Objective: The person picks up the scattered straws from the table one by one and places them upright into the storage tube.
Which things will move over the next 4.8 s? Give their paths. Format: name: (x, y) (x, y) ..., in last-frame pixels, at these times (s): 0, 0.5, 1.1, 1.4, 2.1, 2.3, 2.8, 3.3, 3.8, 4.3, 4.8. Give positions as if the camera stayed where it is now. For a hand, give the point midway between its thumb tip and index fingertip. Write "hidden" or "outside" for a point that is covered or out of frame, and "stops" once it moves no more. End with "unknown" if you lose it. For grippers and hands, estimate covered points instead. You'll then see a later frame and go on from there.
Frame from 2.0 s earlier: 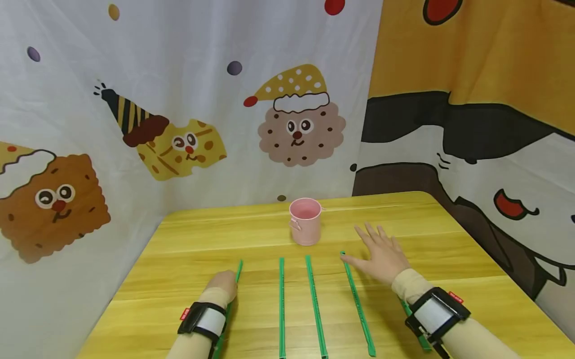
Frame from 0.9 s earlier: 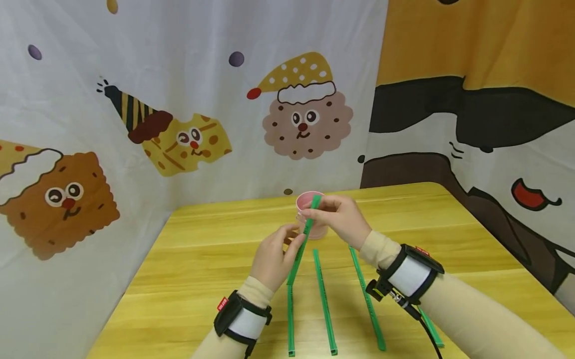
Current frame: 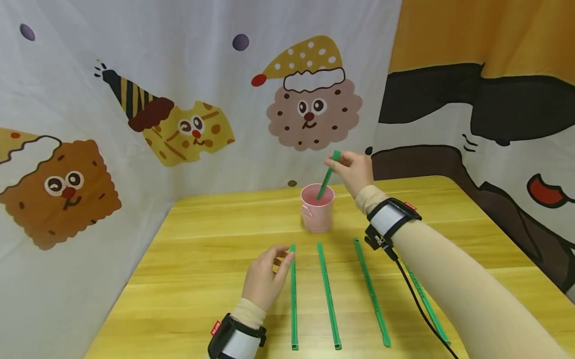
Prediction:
green wrapped straw: (323, 186) (325, 196) (329, 200) stops
green wrapped straw: (294, 297) (294, 297) (294, 297) (295, 296) (287, 247) (294, 219) (314, 198) (328, 191) (342, 184) (347, 182) (345, 157)
left hand: (294, 252) (293, 255) (298, 280) (297, 296) (290, 253) (296, 229) (315, 213) (315, 208) (314, 199) stops
right hand: (330, 160) (329, 180) (329, 185) (327, 188) (322, 180) (319, 181) (316, 185) (330, 178) (343, 173) (349, 171) (346, 148)

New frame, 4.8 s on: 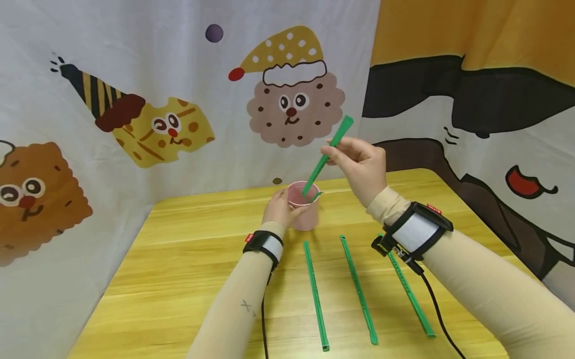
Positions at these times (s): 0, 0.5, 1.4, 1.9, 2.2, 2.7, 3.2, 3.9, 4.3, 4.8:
green wrapped straw: (327, 156) (322, 162) (317, 188) (315, 196) stops
green wrapped straw: (406, 285) (406, 285) (406, 285) (406, 285) (406, 285) (406, 285) (406, 285) (410, 285) (401, 268) (380, 215)
left hand: (302, 198) (302, 198) (302, 198) (301, 198) (301, 197) (301, 198) (302, 198) (303, 198) (298, 195) (323, 195)
right hand: (327, 146) (326, 149) (320, 178) (321, 188) (321, 192) (339, 193) (384, 241) (401, 267) (394, 248) (380, 199)

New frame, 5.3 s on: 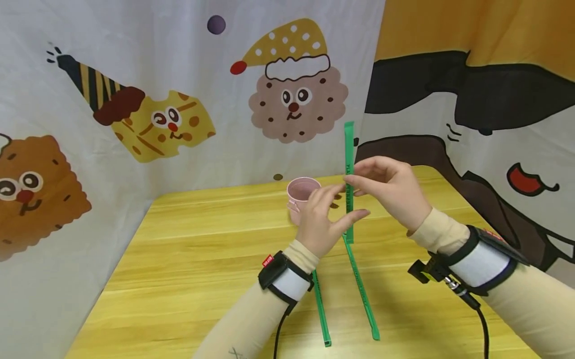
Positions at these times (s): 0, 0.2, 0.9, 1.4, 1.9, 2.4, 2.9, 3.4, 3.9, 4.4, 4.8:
green wrapped straw: (349, 182) (343, 185) (335, 176) (302, 131) (296, 166) (298, 185) (305, 190) (307, 193) (309, 196) hidden hidden
left hand: (360, 200) (358, 197) (341, 181) (312, 139) (300, 162) (302, 185) (307, 196) (307, 199) (308, 197) (309, 201) (315, 208)
right hand: (353, 178) (347, 181) (349, 174) (358, 175) (358, 189) (357, 196) (356, 199) (355, 199) (354, 203) (352, 244) (355, 260)

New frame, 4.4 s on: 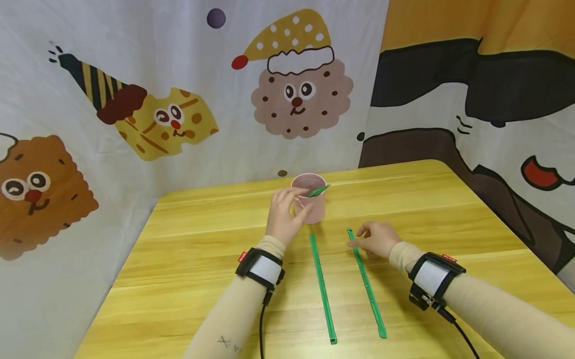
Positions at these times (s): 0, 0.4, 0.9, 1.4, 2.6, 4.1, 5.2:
green wrapped straw: (367, 282) (367, 282) (378, 271) (369, 229) (325, 204) (303, 190) (305, 193)
left hand: (313, 198) (319, 206) (320, 208) (327, 211) (330, 202) (305, 186) (307, 196)
right hand: (357, 241) (361, 257) (365, 245) (365, 205) (346, 197) (345, 203) (316, 189)

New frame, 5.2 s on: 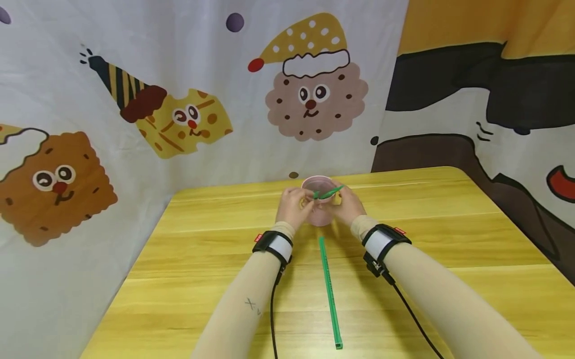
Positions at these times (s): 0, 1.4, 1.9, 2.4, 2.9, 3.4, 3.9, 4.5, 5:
green wrapped straw: (330, 292) (329, 291) (313, 284) (314, 241) (322, 196) (326, 199) (336, 203) (349, 203) (357, 161)
left hand: (318, 199) (329, 261) (320, 257) (323, 215) (321, 178) (328, 183) (342, 188) (312, 179) (317, 191)
right hand: (327, 192) (329, 195) (329, 195) (330, 195) (333, 195) (352, 191) (341, 196) (353, 197) (361, 158)

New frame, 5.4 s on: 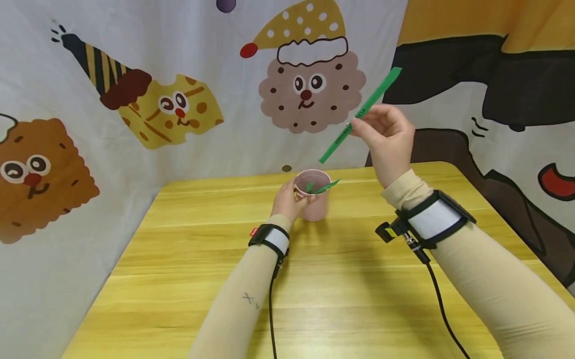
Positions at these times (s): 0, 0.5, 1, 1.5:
green wrapped straw: (360, 116) (330, 153) (324, 173) (327, 179)
right hand: (359, 117) (336, 144) (332, 165) (334, 178)

